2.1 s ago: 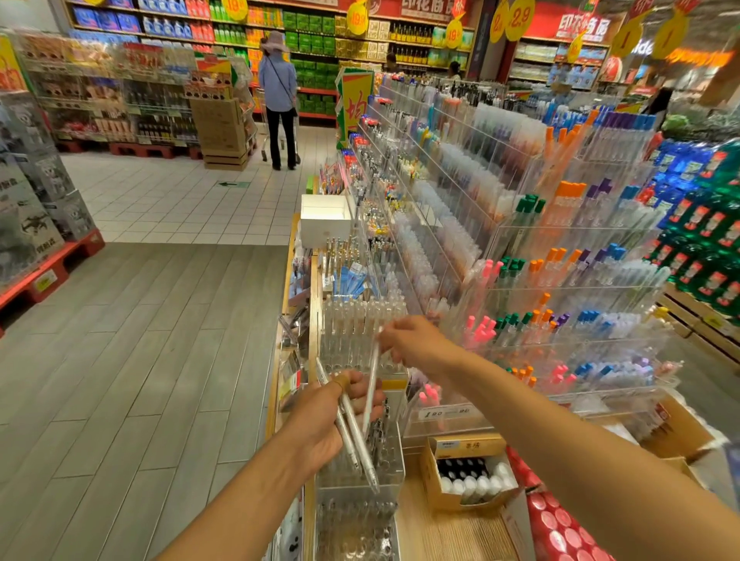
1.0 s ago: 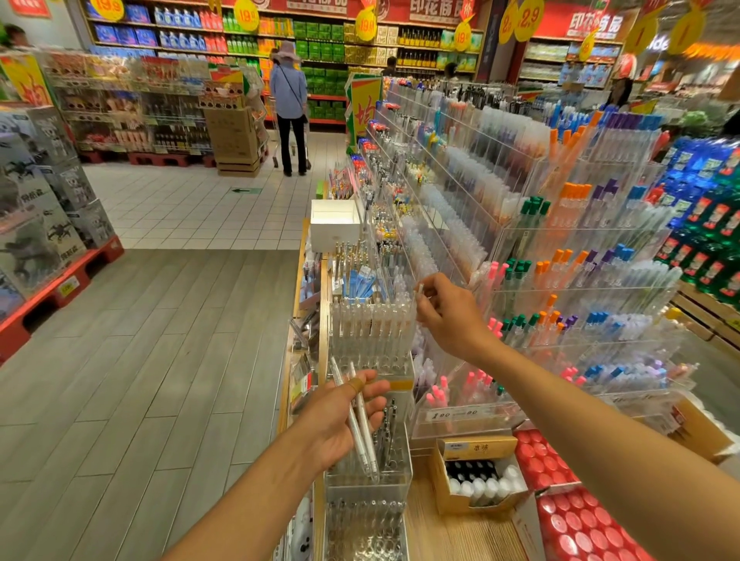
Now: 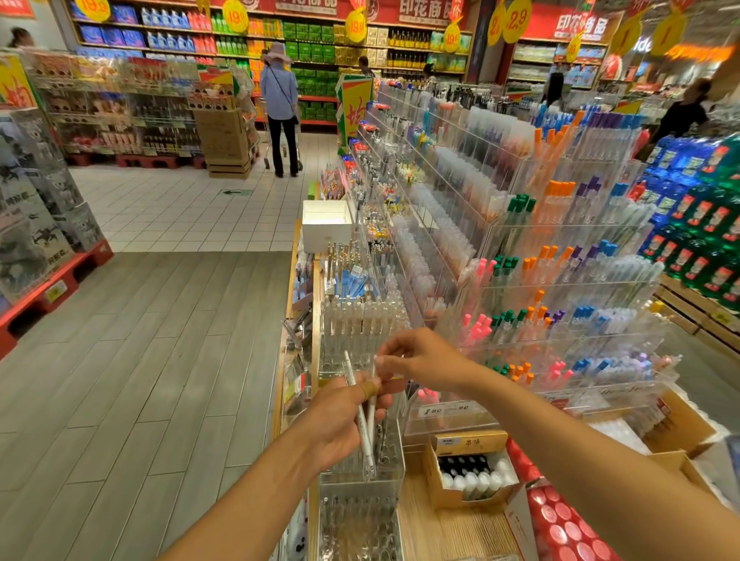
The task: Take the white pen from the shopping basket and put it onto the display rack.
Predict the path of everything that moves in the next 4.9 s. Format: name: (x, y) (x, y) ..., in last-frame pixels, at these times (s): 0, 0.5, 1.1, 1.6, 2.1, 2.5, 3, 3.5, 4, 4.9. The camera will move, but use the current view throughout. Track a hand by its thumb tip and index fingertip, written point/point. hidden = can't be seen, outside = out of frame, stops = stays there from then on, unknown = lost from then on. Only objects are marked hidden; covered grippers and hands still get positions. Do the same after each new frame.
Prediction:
white pen: (371, 405) (404, 309) (391, 327) hidden hidden hidden hidden hidden hidden hidden
white pen: (360, 411) (350, 409) (337, 346) (364, 324) hidden hidden hidden hidden hidden hidden
left hand: (381, 383)/(393, 380) (341, 358)/(357, 381) (340, 334)/(340, 342) (356, 338)/(368, 335) (378, 333)/(380, 337) (344, 347)/(347, 352) (326, 359)/(320, 356) (316, 377)/(329, 392) (348, 509)/(361, 526) outside
right hand: (374, 359)/(377, 363) (416, 279)/(414, 282) (394, 311)/(390, 311) (390, 314)/(388, 311) (389, 316)/(389, 312) (394, 348)/(401, 335) (398, 356)/(396, 342) (424, 369)/(414, 377) (524, 503)/(500, 502) outside

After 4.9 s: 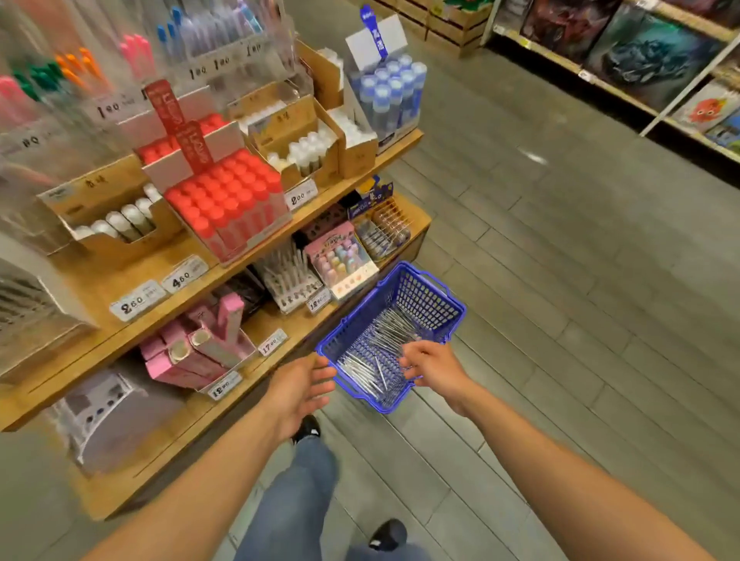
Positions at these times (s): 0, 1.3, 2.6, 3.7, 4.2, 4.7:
white pen: hidden hidden hidden hidden (365, 353) (346, 352)
left hand: (317, 358)/(330, 364) (338, 336)/(340, 336) (332, 334)/(339, 337) (336, 328)/(342, 336) (338, 336)/(342, 338) (346, 335)/(345, 340)
right hand: (408, 349)/(400, 353) (368, 374)/(365, 369) (380, 368)/(383, 353) (362, 353)/(364, 352) (368, 359)/(373, 359) (347, 357)/(349, 358)

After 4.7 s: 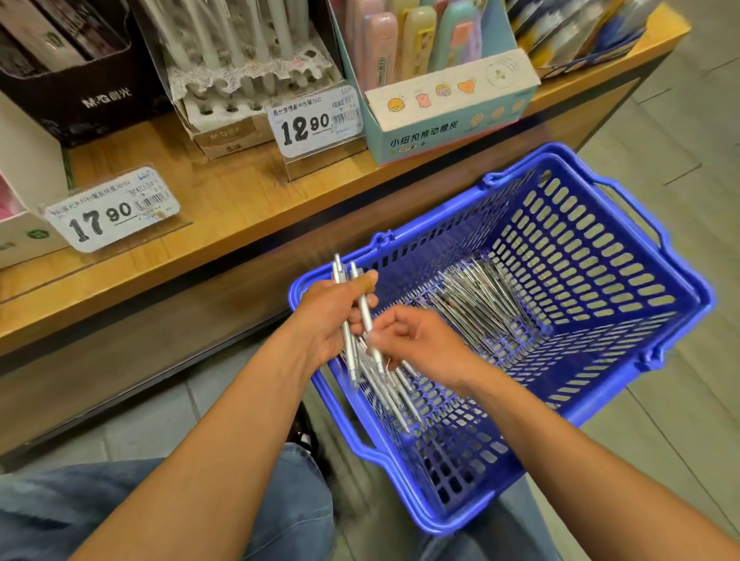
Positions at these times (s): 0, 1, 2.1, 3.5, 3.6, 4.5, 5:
white pen: hidden hidden hidden (405, 350) (403, 327) hidden hidden
white pen: hidden hidden hidden (389, 344) (389, 344) (396, 337) (408, 318)
right hand: (367, 334)/(371, 336) (396, 307)/(401, 309) (412, 348)/(413, 358) (399, 332)/(408, 343) (402, 312)/(405, 322) (401, 344)/(412, 327) (409, 328)/(408, 308)

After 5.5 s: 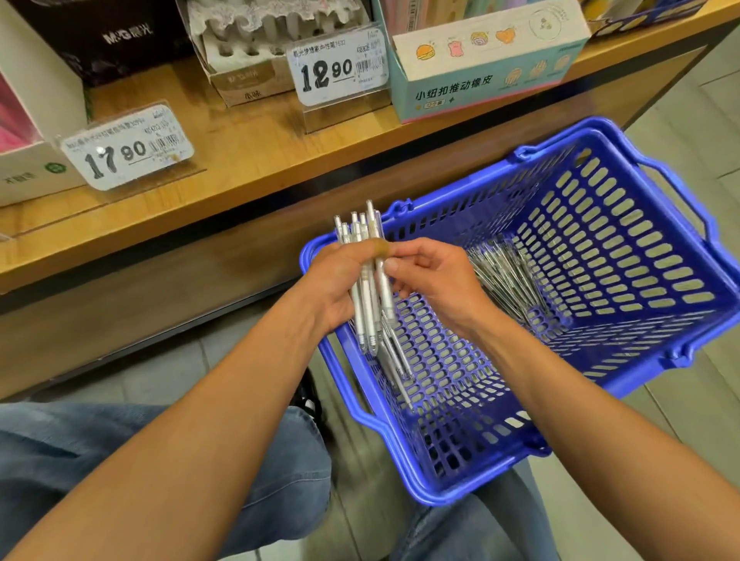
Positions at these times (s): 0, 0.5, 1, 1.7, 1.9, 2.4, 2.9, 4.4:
bunch of white pens: (362, 287) (360, 279) (359, 277) (358, 278) (361, 272) (357, 274) (358, 281) hidden
white pen: hidden (393, 340) (409, 287) (385, 256) hidden hidden hidden hidden
white pen: hidden hidden hidden hidden hidden (390, 366) (419, 338) hidden
left hand: (394, 256)/(399, 258) (380, 254)/(379, 250) (385, 250)/(386, 254) (403, 246)/(401, 242) (385, 247)/(386, 242) (381, 250)/(384, 241) (384, 255)/(385, 253) unknown
right hand: (386, 264)/(383, 255) (389, 330)/(397, 325) (427, 288)/(422, 285) (389, 230)/(388, 233) (390, 267)/(384, 269) (385, 361)/(389, 361) (415, 319)/(417, 326) unknown

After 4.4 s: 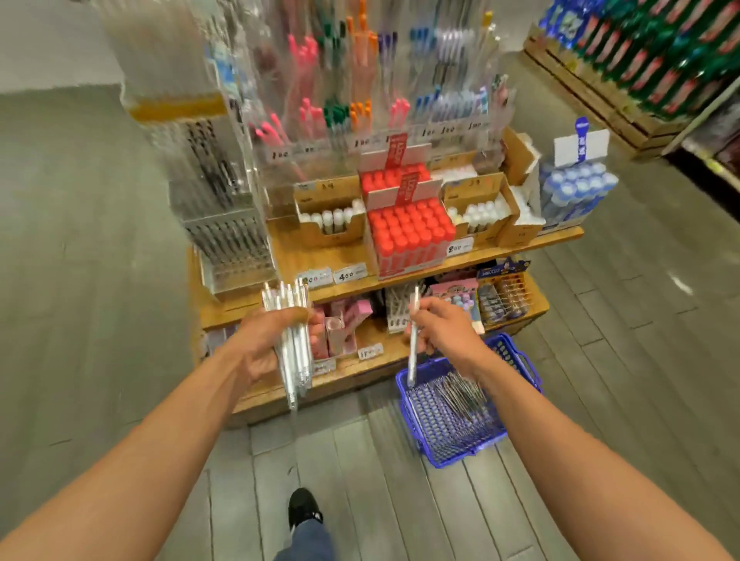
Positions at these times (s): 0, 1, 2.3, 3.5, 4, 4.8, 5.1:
bunch of white pens: (291, 341) (166, 196) (118, 109) (121, 114) stops
white pen: (413, 337) (251, 147) (164, 43) hidden hidden hidden hidden
white pen: hidden hidden hidden (127, 4) (132, 18) (131, 43) (138, 53)
left hand: (314, 318)/(317, 319) (176, 161)/(186, 167) (131, 78)/(143, 85) (124, 71)/(130, 73) (123, 87)/(137, 91) (123, 83)/(135, 86) (126, 79)/(139, 84)
right hand: (411, 312)/(409, 318) (242, 113)/(244, 126) (146, 17)/(153, 16) outside outside (110, 6)/(124, 1) (117, 19)/(136, 20)

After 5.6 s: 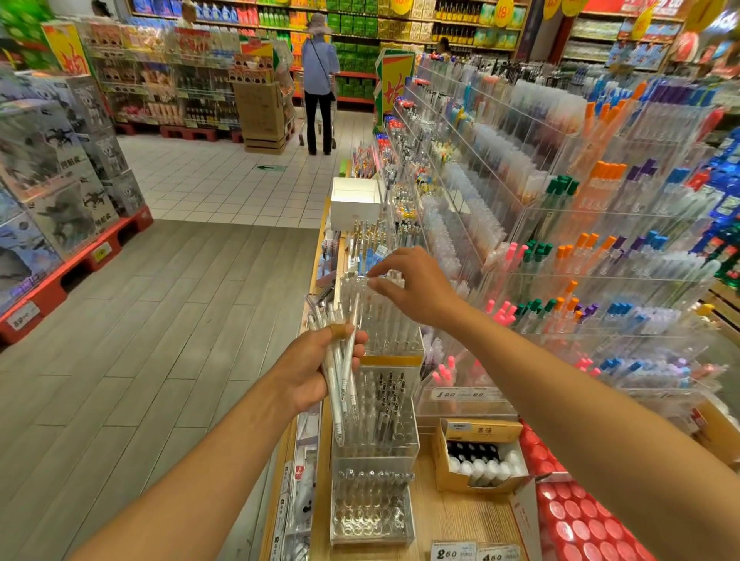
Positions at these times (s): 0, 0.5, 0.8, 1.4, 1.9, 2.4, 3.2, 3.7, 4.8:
bunch of white pens: (339, 368) (339, 375) (334, 387) (330, 383) (336, 383) (339, 377) (325, 394) (316, 391) (317, 368)
white pen: (350, 341) (351, 322) (377, 287) (371, 299) (365, 317) hidden hidden hidden hidden
white pen: hidden hidden hidden hidden hidden (350, 359) (353, 320) (353, 302) hidden
white pen: hidden hidden hidden hidden hidden hidden hidden (329, 385) (334, 345)
left hand: (358, 330)/(368, 339) (353, 318)/(368, 318) (344, 350)/(354, 355) (344, 346)/(352, 352) (349, 350)/(356, 346) (358, 337)/(365, 342) (340, 353)/(350, 355) (331, 353)/(344, 357) (338, 322)/(354, 324)
right hand: (369, 279)/(369, 275) (371, 286)/(362, 279) (378, 254)/(378, 252) (369, 273)/(371, 268) (361, 292)/(363, 283) (350, 316)/(349, 321) (360, 273)/(365, 277) (352, 271)/(361, 269) (332, 305)/(337, 314)

